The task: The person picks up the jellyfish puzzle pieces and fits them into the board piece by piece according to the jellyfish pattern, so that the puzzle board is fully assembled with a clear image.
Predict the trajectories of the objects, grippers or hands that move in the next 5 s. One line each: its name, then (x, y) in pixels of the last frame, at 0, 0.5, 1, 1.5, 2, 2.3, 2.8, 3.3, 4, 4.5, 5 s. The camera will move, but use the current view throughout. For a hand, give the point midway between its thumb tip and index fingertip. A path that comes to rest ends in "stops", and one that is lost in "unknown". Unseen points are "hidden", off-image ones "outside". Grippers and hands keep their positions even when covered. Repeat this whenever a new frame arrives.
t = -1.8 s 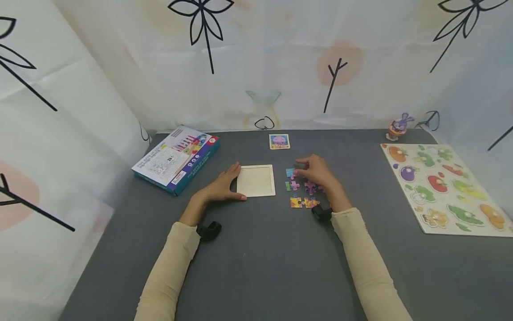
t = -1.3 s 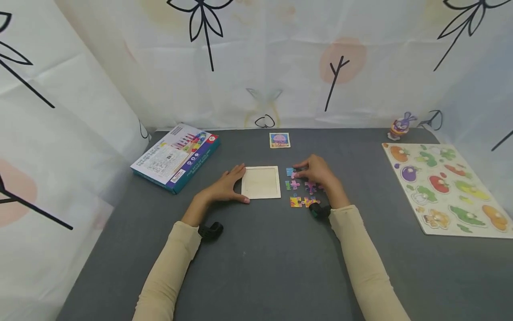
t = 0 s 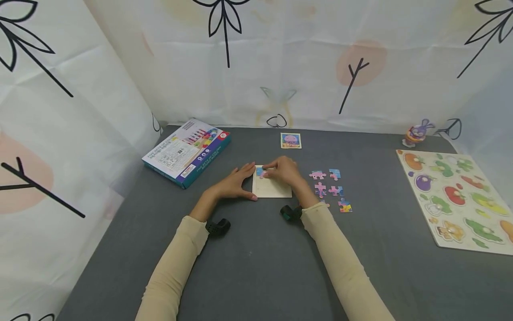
pink jellyfish head edge puzzle piece: (318, 175) (318, 175) (318, 175) (318, 175) (318, 173) (313, 167) (284, 168) (272, 172) stops
right hand: (262, 170) (272, 163) (319, 168) (321, 175) (322, 173) (316, 168) (287, 168) (274, 171) (272, 171) (302, 164) (336, 171)

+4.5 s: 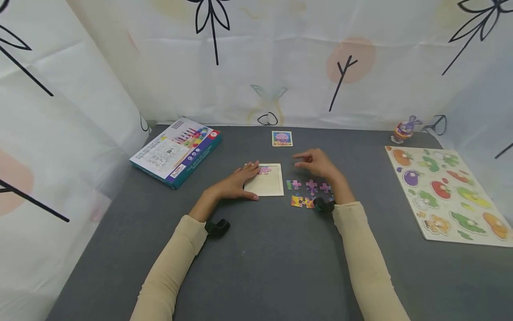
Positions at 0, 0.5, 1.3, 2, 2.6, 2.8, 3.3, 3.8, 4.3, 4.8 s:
light blue corner puzzle piece: (326, 171) (326, 171) (327, 170) (304, 162) (275, 170) stops
right hand: (294, 162) (327, 168) (330, 171) (306, 162) (275, 169) (274, 170) (270, 171) (269, 171) (283, 174) (294, 184)

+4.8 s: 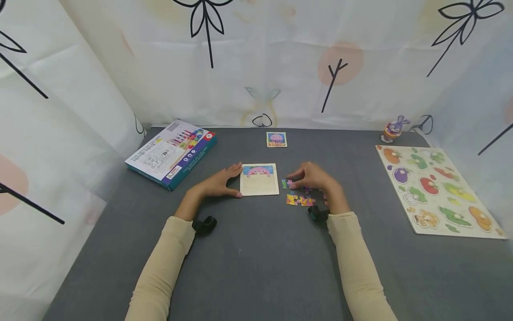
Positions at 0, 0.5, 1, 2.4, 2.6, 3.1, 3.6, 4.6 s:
green and pink edge puzzle piece: (288, 184) (288, 183) (288, 182) (249, 177) stops
right hand: (289, 183) (289, 183) (288, 182) (248, 178) (247, 177) (246, 177) (265, 172) (309, 184)

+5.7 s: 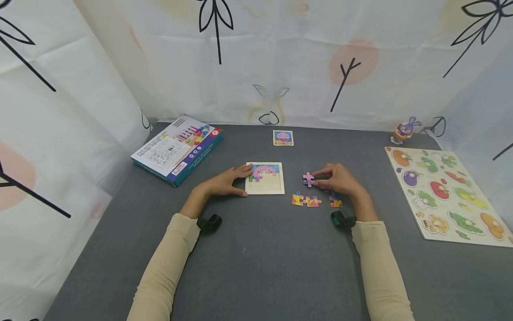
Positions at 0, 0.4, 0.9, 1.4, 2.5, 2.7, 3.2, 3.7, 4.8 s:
pink cross-shaped center puzzle piece: (309, 179) (299, 171) (273, 174) (265, 175) stops
right hand: (313, 181) (302, 173) (277, 173) (267, 176) (262, 176) (270, 174) (309, 176) (330, 184) (334, 183)

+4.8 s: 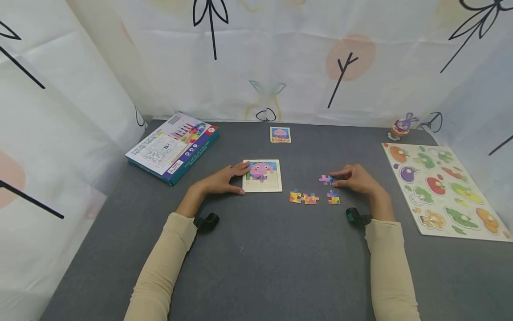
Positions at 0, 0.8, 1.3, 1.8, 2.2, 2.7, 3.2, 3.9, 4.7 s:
pink and dark blue edge puzzle piece: (326, 179) (324, 177) (299, 169) (278, 172) (272, 173) stops
right hand: (331, 180) (327, 179) (303, 173) (281, 173) (275, 175) (272, 171) stops

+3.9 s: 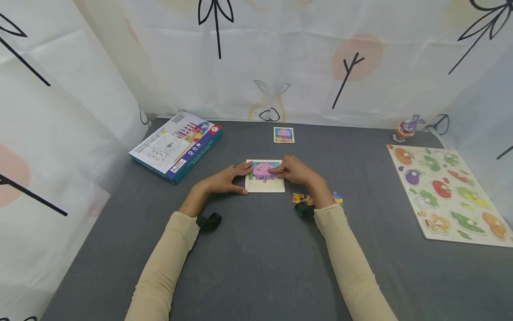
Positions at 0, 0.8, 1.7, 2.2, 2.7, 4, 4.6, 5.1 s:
yellow and orange corner puzzle piece: (297, 197) (297, 197) (297, 197) (296, 195) (294, 195) (289, 188) (258, 181) (252, 183)
right hand: (272, 173) (272, 175) (293, 186) (298, 196) (296, 195) (289, 190) (260, 184) (252, 183)

